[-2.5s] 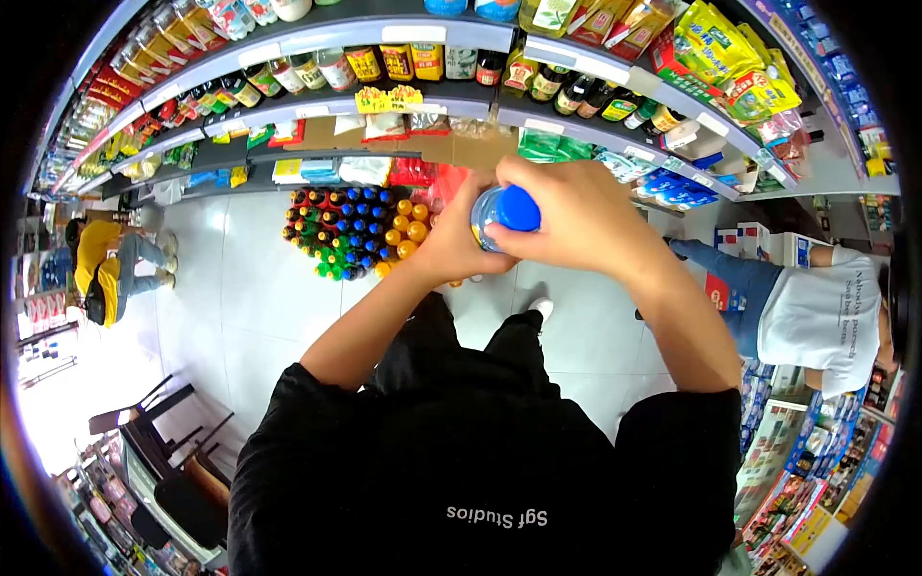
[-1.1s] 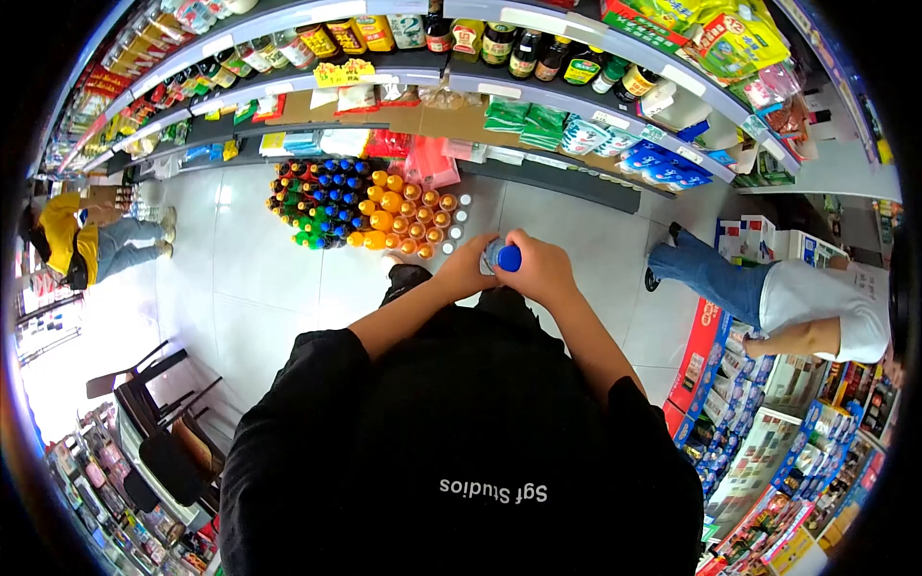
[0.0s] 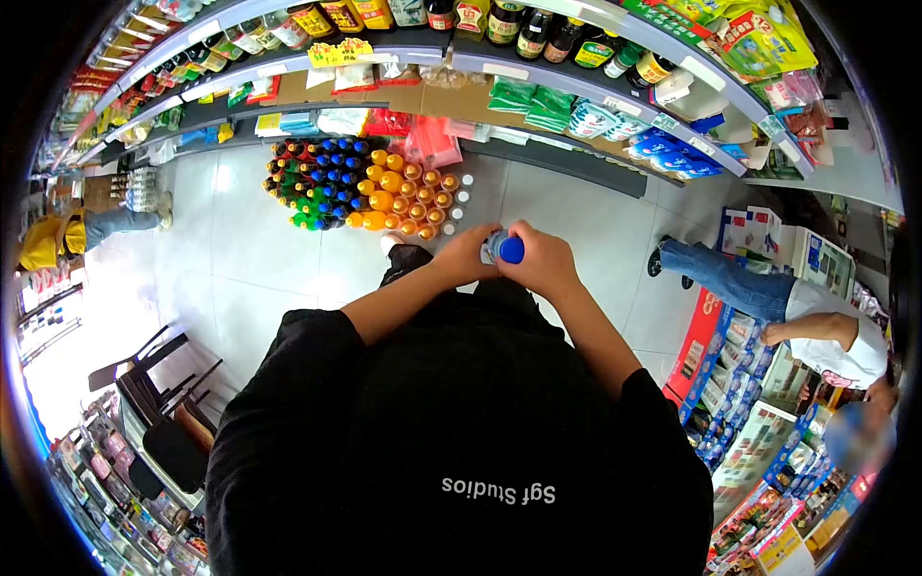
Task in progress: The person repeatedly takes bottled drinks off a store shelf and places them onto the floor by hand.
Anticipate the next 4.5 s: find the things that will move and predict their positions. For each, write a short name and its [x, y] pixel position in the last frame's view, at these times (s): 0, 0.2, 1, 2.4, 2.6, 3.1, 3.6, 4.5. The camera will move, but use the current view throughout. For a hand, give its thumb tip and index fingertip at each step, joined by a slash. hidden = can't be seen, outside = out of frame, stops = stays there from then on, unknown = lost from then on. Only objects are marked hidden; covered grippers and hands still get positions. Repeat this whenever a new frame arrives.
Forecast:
blue-capped blue drink bottle: [503, 249] [505, 240] [489, 212] [482, 188] [482, 188] [483, 180] stops
left hand: [501, 270]/[500, 227] [502, 263]/[500, 221] [482, 219]/[486, 219] [484, 194]/[486, 195] [485, 196]/[489, 196] [460, 209]/[463, 211] [400, 191]/[410, 191] outside
right hand: [501, 258]/[514, 237] [501, 251]/[515, 231] [488, 220]/[502, 204] [485, 195]/[491, 185] [485, 195]/[492, 184] [464, 205]/[474, 196] [410, 164]/[414, 164] outside

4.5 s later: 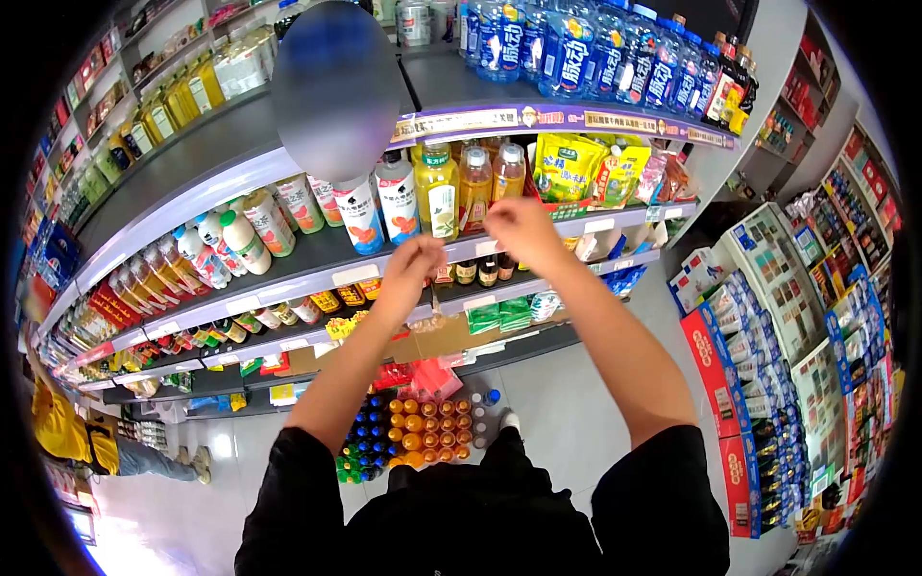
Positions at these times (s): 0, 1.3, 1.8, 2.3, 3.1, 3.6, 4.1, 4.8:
blue-capped blue drink bottle: [500, 42] [502, 43] [496, 50] [479, 38] [468, 254] [477, 432] [517, 455] [503, 423]
left hand: [430, 252]/[439, 247] [528, 19]/[476, 1] [527, 23]/[471, 3] [515, 23]/outside [492, 303]/[443, 221] [489, 457]/[468, 417] [523, 470]/[501, 447] [506, 433]/[505, 428]
right hand: [486, 222]/[486, 224] outside outside outside [467, 269]/[465, 215] [471, 438]/[475, 414] [516, 462]/[518, 445] [503, 429]/[508, 419]

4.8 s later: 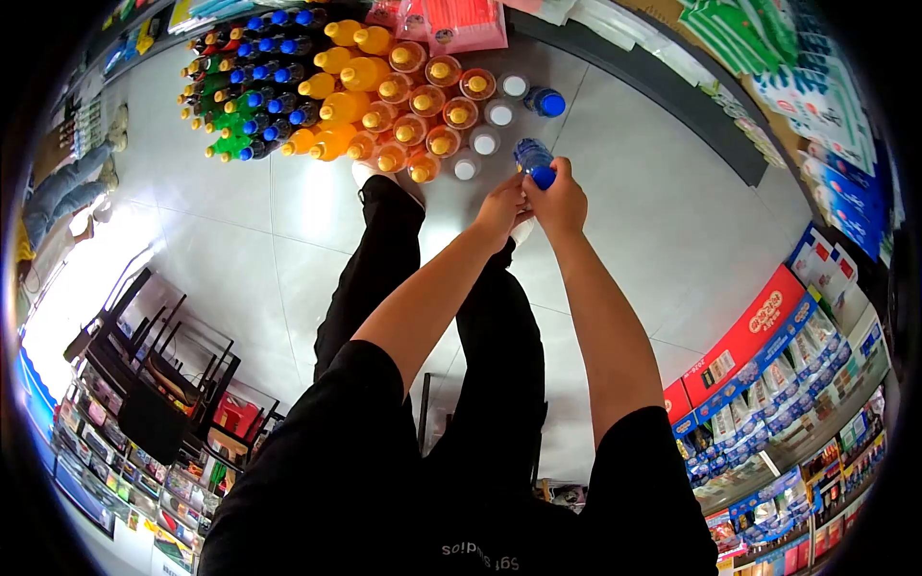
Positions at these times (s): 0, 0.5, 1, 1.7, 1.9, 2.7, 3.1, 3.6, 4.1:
blue-capped blue drink bottle: [536, 164] [529, 128] stops
left hand: [525, 190]/[532, 173] [526, 156]/[533, 138] [527, 161]/[537, 145] [528, 238]/[538, 210] [497, 348]/[547, 240] unknown
right hand: [528, 179]/[553, 166] [522, 141]/[543, 128] [525, 145]/[548, 129] [558, 227]/[585, 196] [564, 267]/[607, 211] unknown

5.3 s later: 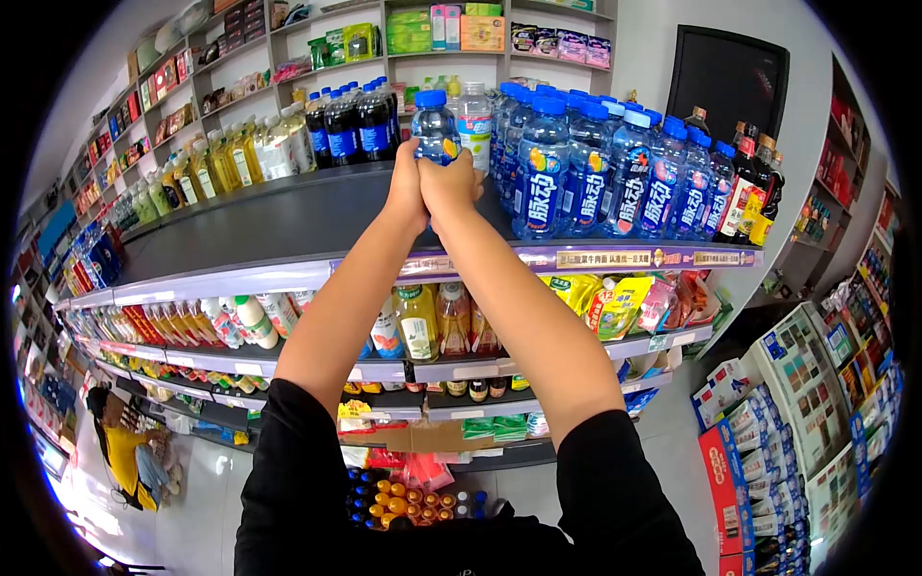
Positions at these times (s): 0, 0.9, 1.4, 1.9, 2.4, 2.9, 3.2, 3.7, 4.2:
blue-capped blue drink bottle: [435, 145] [347, 300] [391, 450] [468, 523] [491, 547] [480, 537] [473, 530] stops
left hand: [415, 139]/[454, 151] [293, 314]/[341, 310] [360, 448]/[386, 443] [444, 517]/[462, 513] [480, 544]/[485, 541] [476, 543]/[473, 546] [472, 538]/[475, 538] [470, 531]/[477, 533] [467, 529]/[468, 532]
right hand: [418, 164]/[463, 154] [309, 348]/[370, 289] [385, 473]/[405, 443] [485, 509]/[475, 517] [486, 542]/[496, 542] [479, 543]/[489, 533] [473, 536]/[483, 529] stops

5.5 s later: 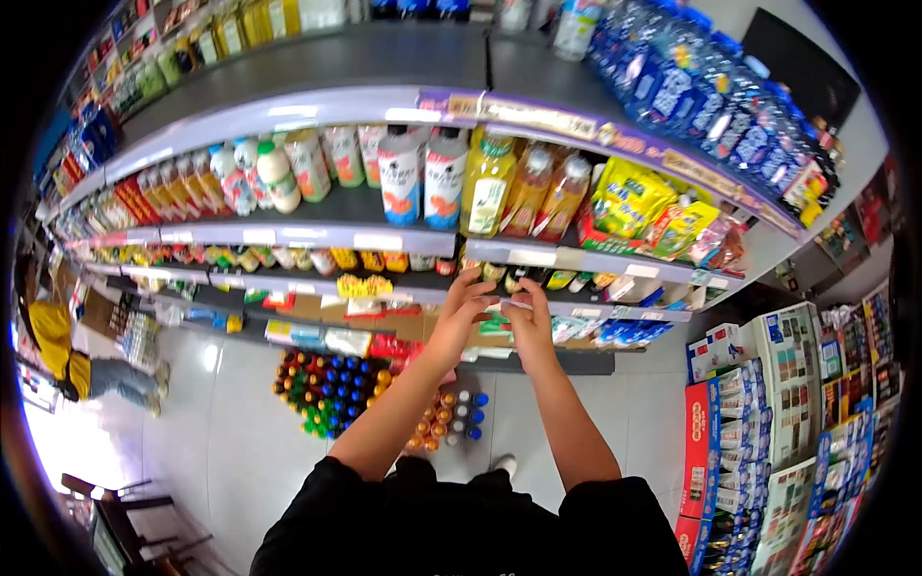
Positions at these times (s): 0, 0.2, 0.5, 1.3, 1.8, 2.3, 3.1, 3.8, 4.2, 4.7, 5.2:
white-capped pale drink bottle: [578, 26] [578, 26] [578, 26] [578, 26] [575, 10] [579, 10] outside [426, 399] [474, 468] [464, 485] [448, 470]
left hand: [480, 300]/[478, 271] [480, 245]/[486, 197] [469, 174]/[486, 121] outside [599, 7]/outside [598, 16]/outside outside [446, 452]/[417, 381] [490, 484]/[466, 448] [469, 497]/[452, 485] [445, 477]/[451, 476]
right hand: [507, 305]/[522, 281] [549, 252]/[571, 219] [561, 192]/[597, 150] outside outside outside unknown

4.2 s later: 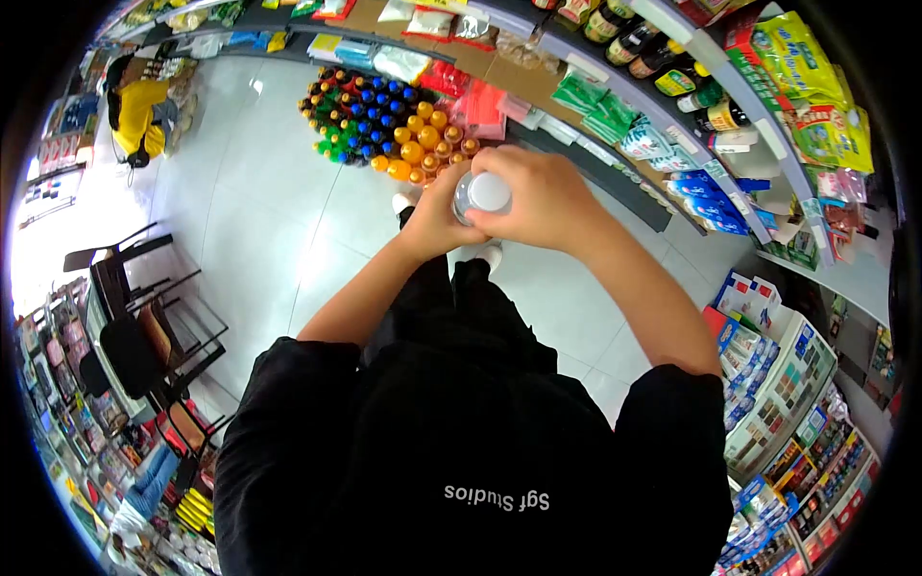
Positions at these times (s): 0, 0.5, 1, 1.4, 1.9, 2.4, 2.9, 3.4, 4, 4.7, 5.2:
white-capped pale drink bottle: [480, 197] [459, 239] [452, 226] [454, 219] [454, 214] [460, 205] [460, 205] [460, 205] [460, 205] hidden hidden
left hand: [490, 230]/[481, 166] [458, 257]/[447, 235] [445, 232]/[452, 234] [448, 224]/[457, 228] [446, 217]/[455, 220] [459, 217]/[462, 218] [476, 178]/[484, 174] [490, 74]/[507, 68] outside unknown
right hand: [476, 214]/[481, 175] [457, 251]/[460, 228] [451, 235]/[455, 222] [453, 226]/[455, 215] [453, 219]/[455, 209] [476, 227]/[484, 213] [538, 191]/[556, 172] [631, 132]/[656, 118] [701, 73]/[733, 62] unknown

